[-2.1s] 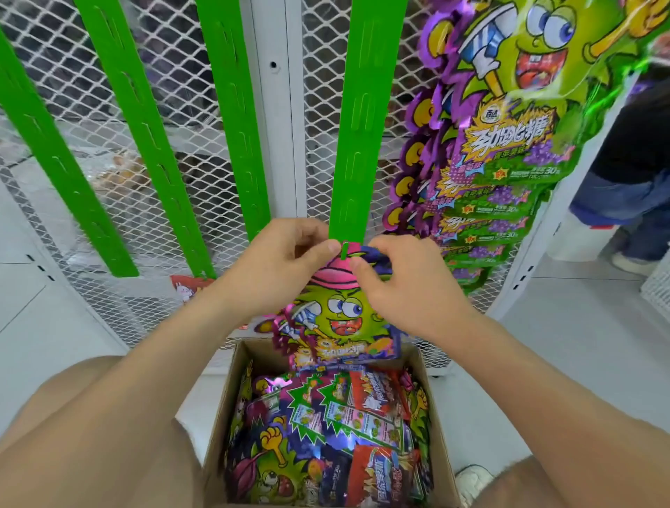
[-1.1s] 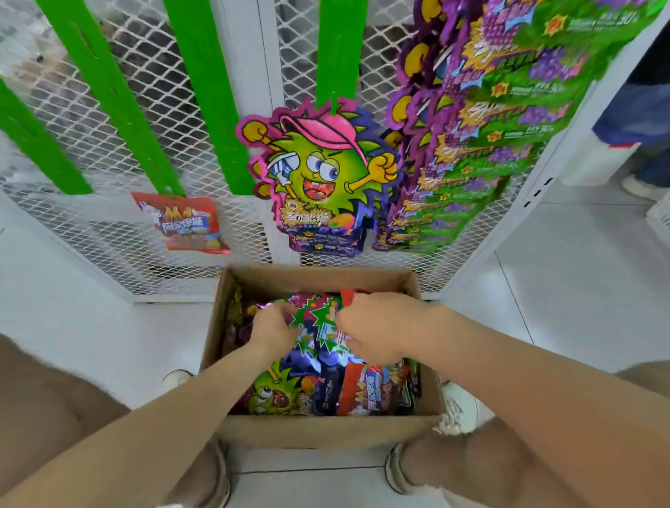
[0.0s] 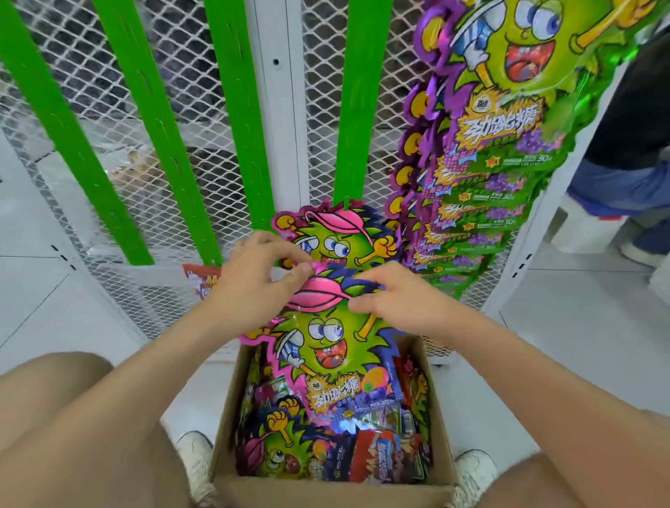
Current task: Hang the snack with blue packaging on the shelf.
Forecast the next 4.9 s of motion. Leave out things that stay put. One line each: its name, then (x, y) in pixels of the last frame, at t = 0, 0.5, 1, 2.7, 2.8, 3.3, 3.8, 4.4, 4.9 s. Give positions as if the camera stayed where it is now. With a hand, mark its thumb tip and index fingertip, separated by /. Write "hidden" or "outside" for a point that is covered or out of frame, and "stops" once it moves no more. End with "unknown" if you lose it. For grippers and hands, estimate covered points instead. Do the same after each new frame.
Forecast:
blue and pink monster candy packet: (333, 346) (347, 264) (360, 226) (343, 224) stops
blue and pink monster candy packet: hidden hidden hidden (331, 393) (332, 393) (337, 353) (344, 293) (368, 206) (364, 201)
left hand: (308, 265)/(313, 267) (342, 213)/(341, 202) (345, 175)/(349, 180) (292, 416)/(292, 413) (309, 404)/(309, 405) (333, 279)/(318, 278) (321, 251)/(320, 254) (361, 167)/(353, 127) (355, 126)/(349, 160)
right hand: (349, 302)/(352, 306) (366, 227)/(365, 193) (384, 176)/(395, 161) (370, 379)/(371, 381) (366, 374)/(371, 380) (338, 331)/(378, 320) (358, 276)/(365, 247) (396, 161)/(399, 153) (393, 139)/(400, 115)

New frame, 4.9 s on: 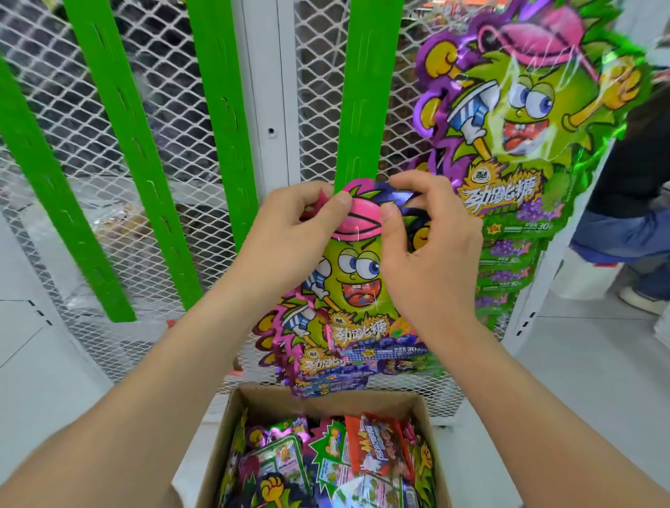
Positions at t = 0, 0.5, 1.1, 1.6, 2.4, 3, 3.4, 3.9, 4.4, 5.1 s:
blue and pink monster candy packet: (358, 274) (337, 287) (344, 283) (344, 283) (344, 283) (344, 283) (344, 283) (344, 283) (344, 283) hidden
blue and pink monster candy packet: (351, 477) (351, 477) (351, 477) (359, 481) (351, 423) (366, 289) (368, 262) (373, 249) (361, 257) (358, 222)
left hand: (349, 192)/(343, 223) (332, 236)/(333, 212) (323, 434)/(318, 432) (322, 460)/(309, 440) (317, 333)/(311, 337) (353, 200)/(335, 159) (347, 149)/(348, 176) (353, 142)/(362, 172) (351, 146)/(343, 183) (319, 428)/(320, 420)
right hand: (388, 206)/(395, 183) (378, 251)/(382, 220) (373, 392)/(364, 393) (373, 426)/(384, 421) (351, 372)/(354, 359) (393, 235)/(395, 224) (389, 192)/(387, 179) (381, 164)/(387, 141) (379, 173)/(384, 163) (359, 429)/(367, 422)

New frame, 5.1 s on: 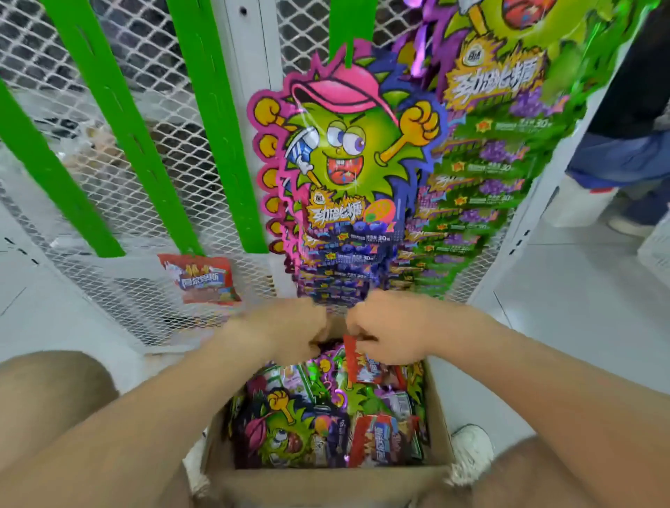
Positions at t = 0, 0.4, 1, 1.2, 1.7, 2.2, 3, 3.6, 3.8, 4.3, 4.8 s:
blue and pink monster candy packet: (288, 438) (288, 438) (314, 335) (317, 289) (358, 203) (400, 92) (384, 104) (365, 145) (368, 150) (381, 112) (373, 138)
left hand: (319, 342)/(319, 335) (277, 397)/(295, 389) (322, 292)/(312, 281) (301, 236)/(296, 231) (354, 106)/(327, 115) outside outside outside outside/(321, 7) outside outside
right hand: (356, 338)/(364, 333) (375, 351)/(383, 354) (330, 316)/(357, 313) (352, 272)/(383, 274) (390, 120)/(392, 85) outside outside (402, 8)/outside (403, 13)/outside outside outside

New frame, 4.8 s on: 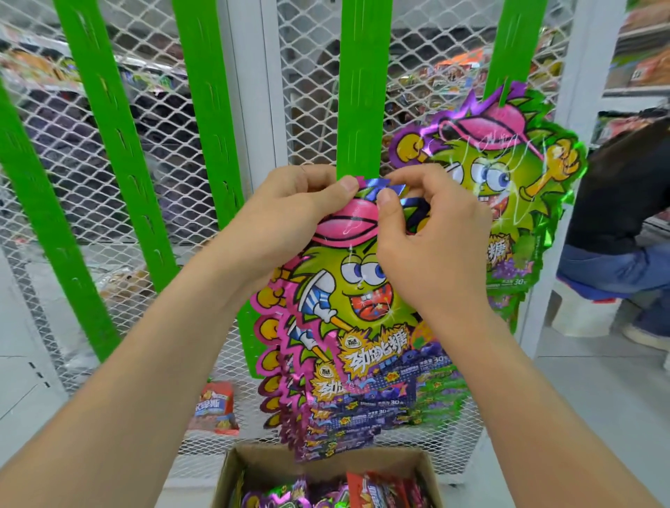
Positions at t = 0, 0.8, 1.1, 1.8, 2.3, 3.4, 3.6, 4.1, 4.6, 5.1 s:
blue and pink monster candy packet: (368, 285) (370, 280) (365, 296) (349, 278) stops
blue and pink monster candy packet: outside outside outside outside outside outside (353, 464) (482, 243) (527, 133) (513, 135)
left hand: (356, 182)/(354, 216) (361, 167)/(371, 198) (357, 187)/(349, 217) outside outside (322, 391)/(327, 411) (329, 383)/(337, 389) (460, 139)/(465, 95) (540, 18)/(522, 14) outside/(528, 28)
right hand: (385, 191)/(386, 182) (403, 171)/(405, 167) (393, 196)/(399, 194) outside/(385, 507) outside (363, 391)/(367, 408) (367, 371)/(369, 388) (540, 150)/(527, 145) outside outside

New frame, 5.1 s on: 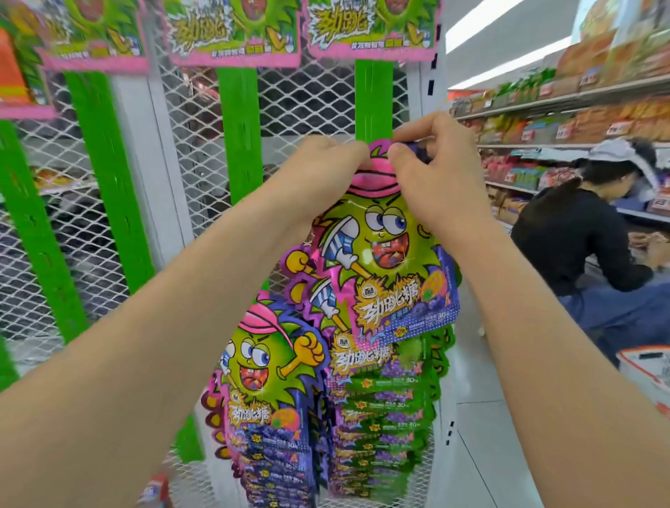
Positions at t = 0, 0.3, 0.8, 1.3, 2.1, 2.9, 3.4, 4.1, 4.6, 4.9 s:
blue and pink monster candy packet: (387, 241) (368, 265) (366, 330) stops
green and purple monster candy packet: outside outside outside outside outside outside (263, 503) (367, 250) (375, 197) (376, 195)
left hand: (374, 164)/(369, 178) (358, 173)/(355, 193) (279, 424)/(295, 415) outside outside outside (241, 460)/(248, 442) (353, 184)/(344, 143) (353, 115)/(348, 110) (353, 123)/(339, 131)
right hand: (395, 144)/(394, 136) (385, 177)/(390, 168) (304, 446)/(302, 454) outside outside outside (314, 405)/(310, 412) (397, 166)/(402, 187) (406, 102)/(406, 118) (408, 98)/(417, 124)

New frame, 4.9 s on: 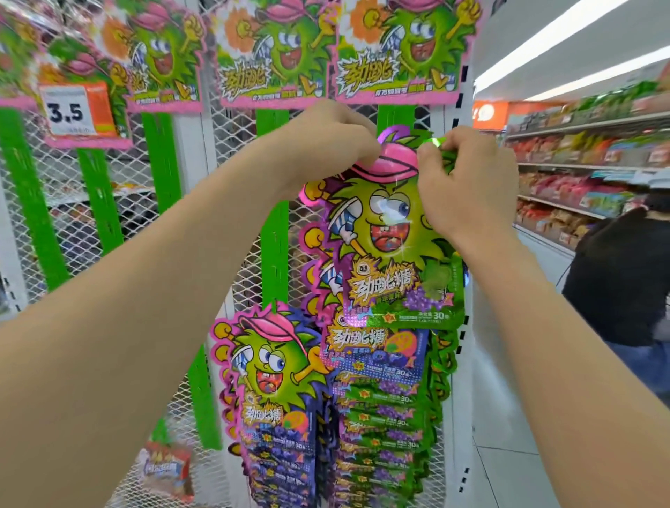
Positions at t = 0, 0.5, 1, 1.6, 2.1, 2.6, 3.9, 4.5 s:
green and purple monster candy packet: (389, 228) (402, 232) (395, 240) (396, 238) (392, 273) (392, 273) hidden hidden
left hand: (370, 160)/(357, 167) (410, 133)/(394, 163) (400, 133)/(386, 146) (393, 139)/(390, 167) (354, 206)/(364, 165) outside outside (209, 465)/(204, 465)
right hand: (427, 138)/(435, 162) (438, 138)/(441, 165) (403, 129)/(417, 174) (410, 127)/(419, 168) (419, 211)/(432, 189) outside outside outside

